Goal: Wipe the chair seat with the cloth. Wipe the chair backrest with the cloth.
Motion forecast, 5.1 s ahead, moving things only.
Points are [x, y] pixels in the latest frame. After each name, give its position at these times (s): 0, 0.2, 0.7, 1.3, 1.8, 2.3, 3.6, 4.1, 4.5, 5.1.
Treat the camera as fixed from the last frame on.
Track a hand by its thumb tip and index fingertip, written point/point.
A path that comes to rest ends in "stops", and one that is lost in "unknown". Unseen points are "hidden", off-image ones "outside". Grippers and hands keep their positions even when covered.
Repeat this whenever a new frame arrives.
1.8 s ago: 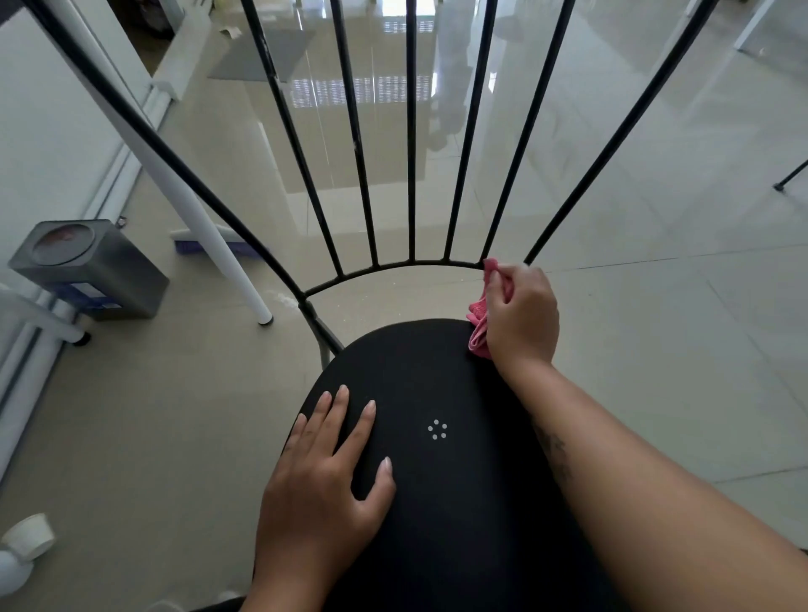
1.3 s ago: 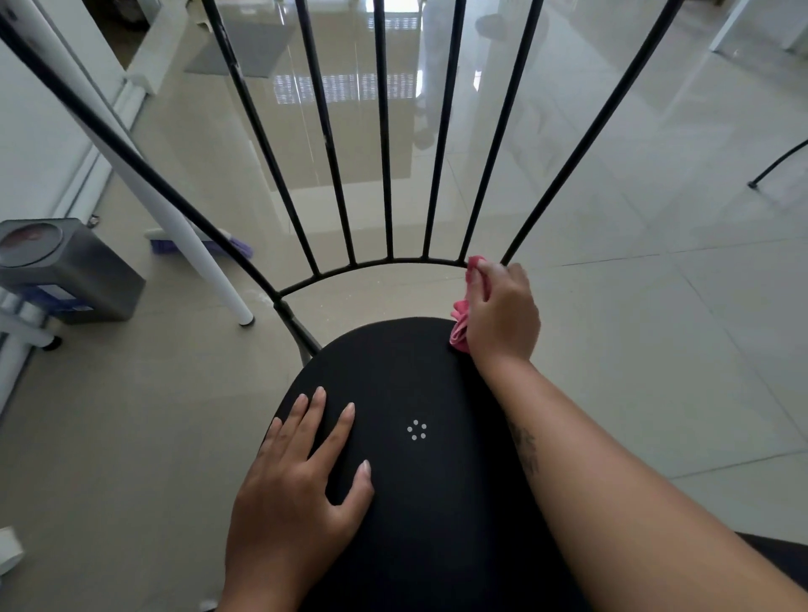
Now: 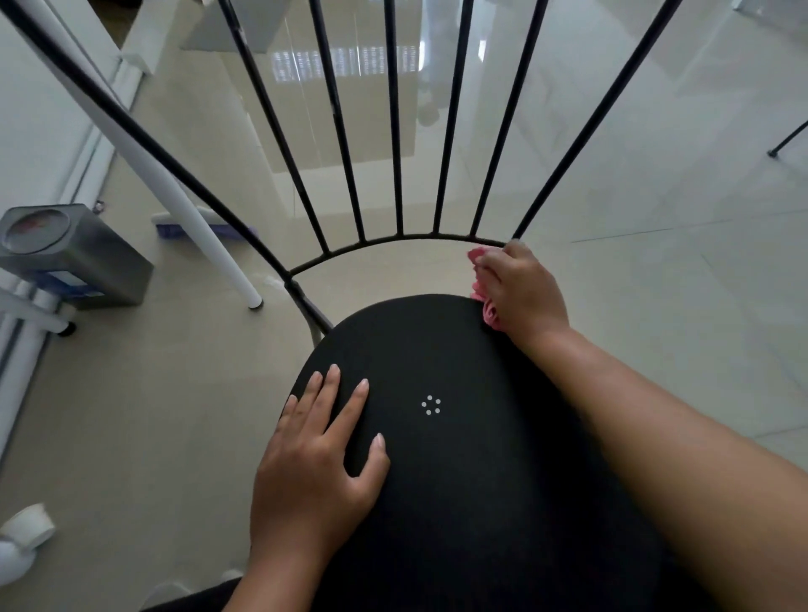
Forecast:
pink cloth: [485, 288] [499, 302] [450, 239] [326, 261] [437, 297] [404, 351] [418, 409] outside hidden outside
left hand: [376, 441]/[361, 386] [375, 441]/[363, 386] [374, 440]/[361, 385] [375, 437]/[362, 382] [376, 436]/[361, 383] [367, 438]/[356, 389] [393, 495]/[376, 427] outside unknown
right hand: [479, 260]/[476, 255] [486, 282]/[478, 283] [452, 218]/[452, 209] [322, 249]/[322, 242] [444, 286]/[426, 259] [394, 394]/[402, 318] [421, 411]/[414, 368] unknown

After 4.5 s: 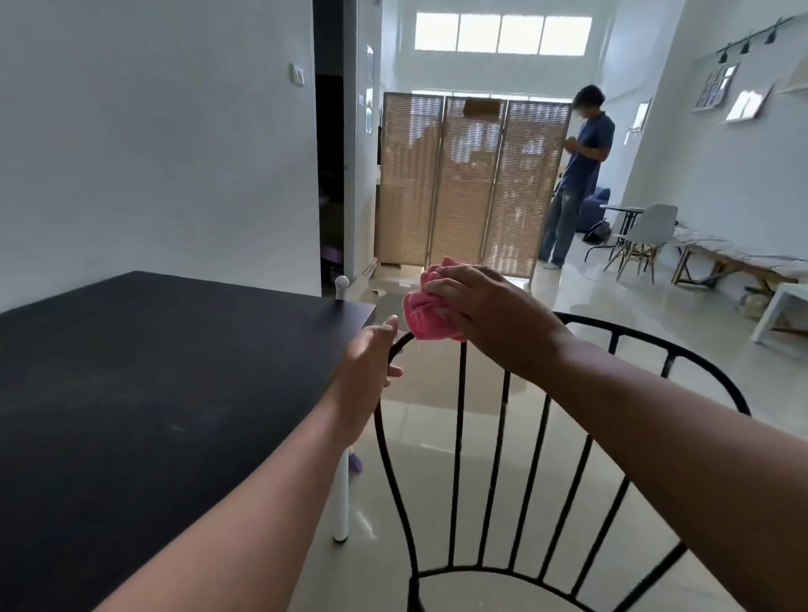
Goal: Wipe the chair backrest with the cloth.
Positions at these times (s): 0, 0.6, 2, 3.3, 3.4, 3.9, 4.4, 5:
pink cloth: [432, 307] [491, 337] [579, 347] [682, 398] [700, 415] [658, 360] [663, 356] [680, 416]
left hand: [396, 313]/[405, 335] [397, 334]/[392, 368] [489, 320]/[470, 321] [557, 319]/[524, 317] [564, 323]/[525, 316] [561, 322]/[525, 318] [632, 349]/[599, 313] [620, 324]/[583, 318]
right hand: [455, 320]/[424, 300] [486, 329]/[493, 331] [587, 323]/[599, 323] [689, 372]/[706, 372] [727, 388]/[728, 387] [680, 335]/[680, 344] [679, 339]/[679, 347] [719, 392]/[712, 402]

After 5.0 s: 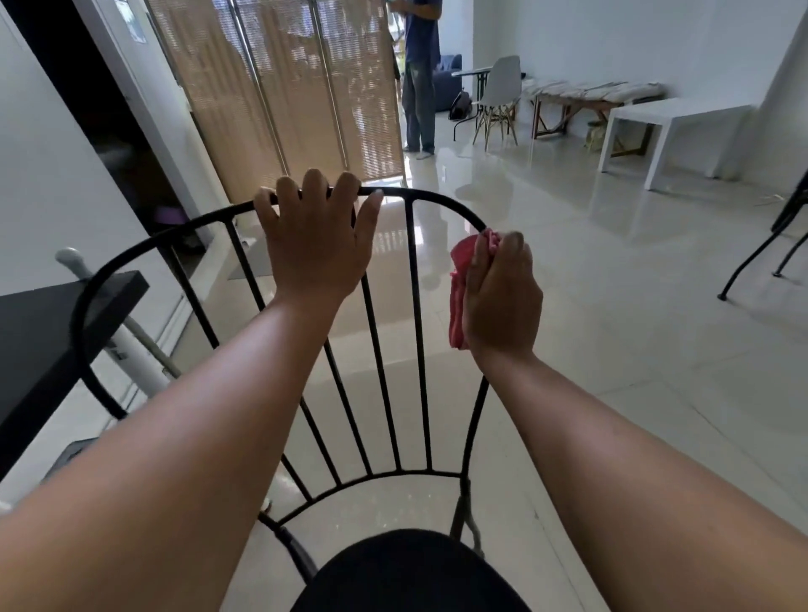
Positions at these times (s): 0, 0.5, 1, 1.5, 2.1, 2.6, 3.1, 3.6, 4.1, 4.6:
pink cloth: [463, 280] [451, 337] [439, 462] [453, 245] [443, 436] [465, 345] [390, 222] [398, 231] [391, 271] [408, 425]
left hand: [369, 194]/[338, 201] [367, 184]/[332, 187] [368, 184]/[330, 186] [371, 188]/[333, 195] [367, 183]/[330, 183] [373, 192]/[337, 201] [349, 227]/[324, 196] [324, 226]/[290, 206] [326, 204]/[291, 192] [330, 197]/[295, 183]
right hand: [488, 239]/[492, 252] [464, 308]/[476, 315] [444, 436]/[447, 439] [446, 211]/[468, 199] [443, 413]/[446, 423] [473, 311]/[481, 316] [381, 206]/[416, 199] [402, 207]/[424, 219] [398, 248]/[413, 254] [406, 411]/[417, 409]

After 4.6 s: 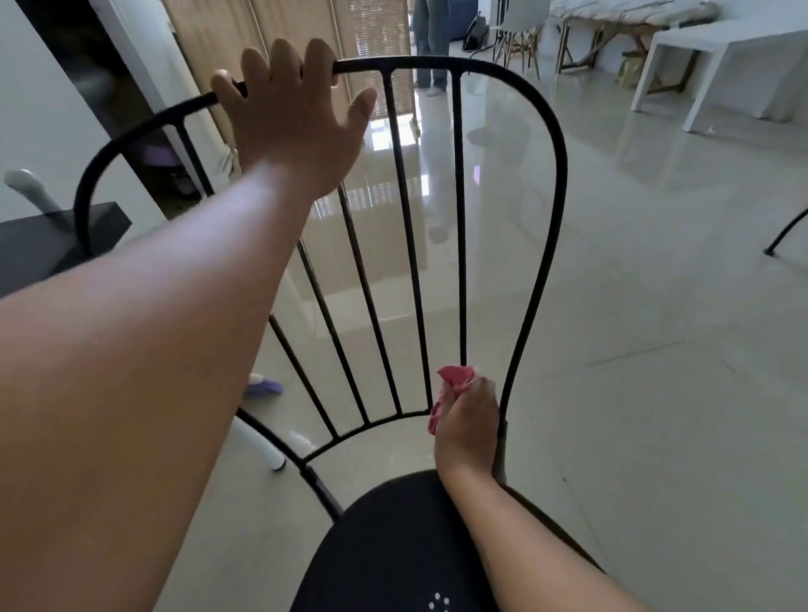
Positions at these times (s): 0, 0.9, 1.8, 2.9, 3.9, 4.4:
pink cloth: [449, 391] [497, 145] [401, 277] [404, 269] [300, 158] [346, 280]
left hand: [365, 92]/[314, 74] [330, 97]/[304, 74] [298, 85]/[262, 93] [291, 93]/[250, 106] [198, 139]/[161, 141] [234, 108]/[197, 116]
right hand: [449, 377]/[459, 373] [495, 121]/[535, 143] [390, 261]/[430, 262] [406, 197]/[427, 225] [288, 90]/[331, 119] [335, 269]/[372, 265]

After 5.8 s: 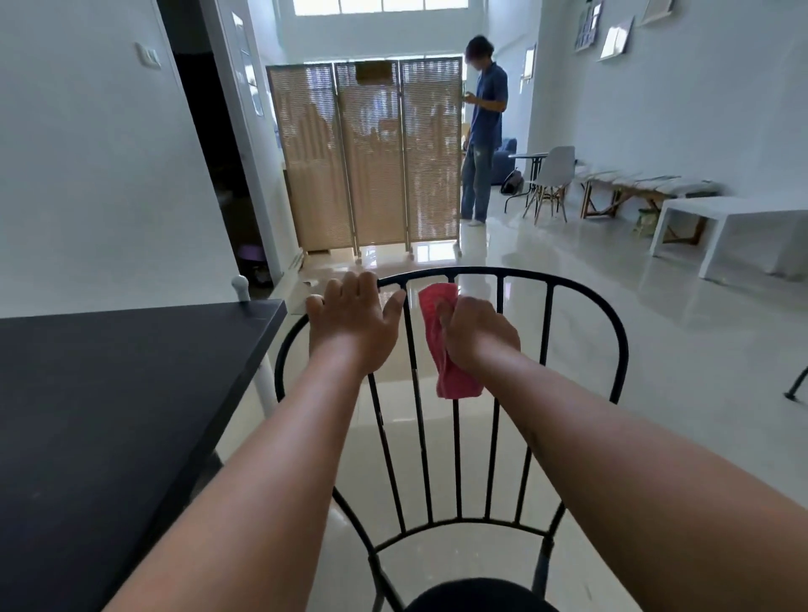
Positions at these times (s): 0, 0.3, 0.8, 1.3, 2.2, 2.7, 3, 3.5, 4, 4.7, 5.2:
pink cloth: [444, 341] [441, 317] [397, 321] [402, 365] [416, 449] [402, 327] [389, 347] [353, 346] [376, 475] [359, 374] [379, 486]
left hand: [401, 290]/[372, 287] [386, 287]/[376, 285] [361, 295]/[345, 303] [366, 277]/[343, 279] [370, 269]/[346, 269] [363, 295]/[344, 296] [307, 308]/[321, 334] [298, 313]/[282, 354] [296, 314]/[272, 356] [289, 321]/[271, 367] [269, 372]/[278, 422]
right hand: [451, 298]/[457, 324] [430, 280]/[461, 274] [400, 282]/[416, 294] [399, 333]/[411, 344] [422, 419]/[417, 433] [410, 281]/[405, 292] [389, 311]/[398, 313] [354, 304]/[361, 310] [381, 430]/[378, 442] [361, 333]/[369, 343] [380, 456]/[388, 457]

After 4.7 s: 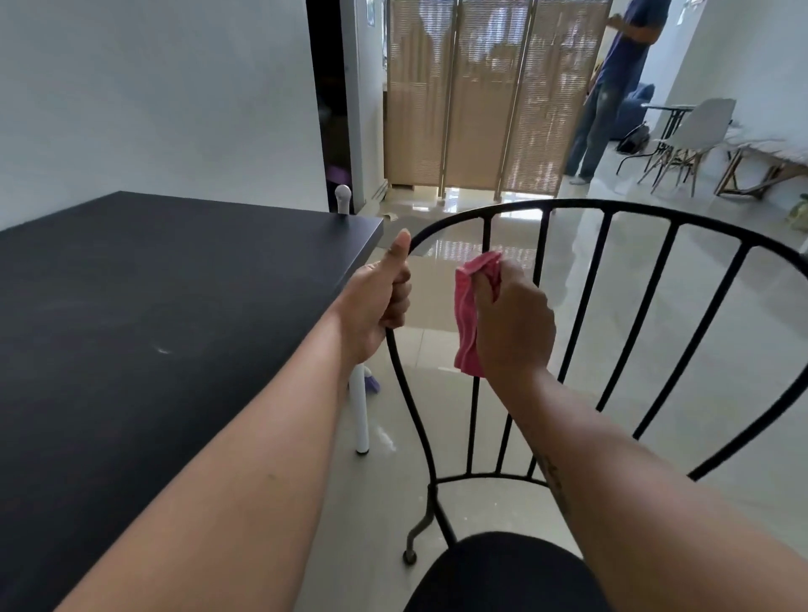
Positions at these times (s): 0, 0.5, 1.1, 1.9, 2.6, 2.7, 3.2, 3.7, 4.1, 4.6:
pink cloth: [471, 309] [462, 428] [465, 379] [410, 360] [408, 435] [419, 459] [422, 462] [489, 468] [534, 541] outside
left hand: [410, 234]/[382, 281] [378, 286]/[378, 340] [386, 280]/[380, 334] [446, 213]/[444, 249] [396, 257]/[389, 305] [393, 264]/[382, 310] [387, 266]/[375, 316] [400, 322]/[402, 325] [425, 525]/[424, 511] outside/[446, 578]
right hand: [485, 264]/[488, 278] [471, 400]/[473, 402] [481, 335]/[471, 342] [413, 319]/[421, 324] [409, 402]/[418, 417] [422, 425]/[427, 441] [422, 421]/[424, 440] [483, 426]/[486, 437] [538, 551]/[535, 535] outside

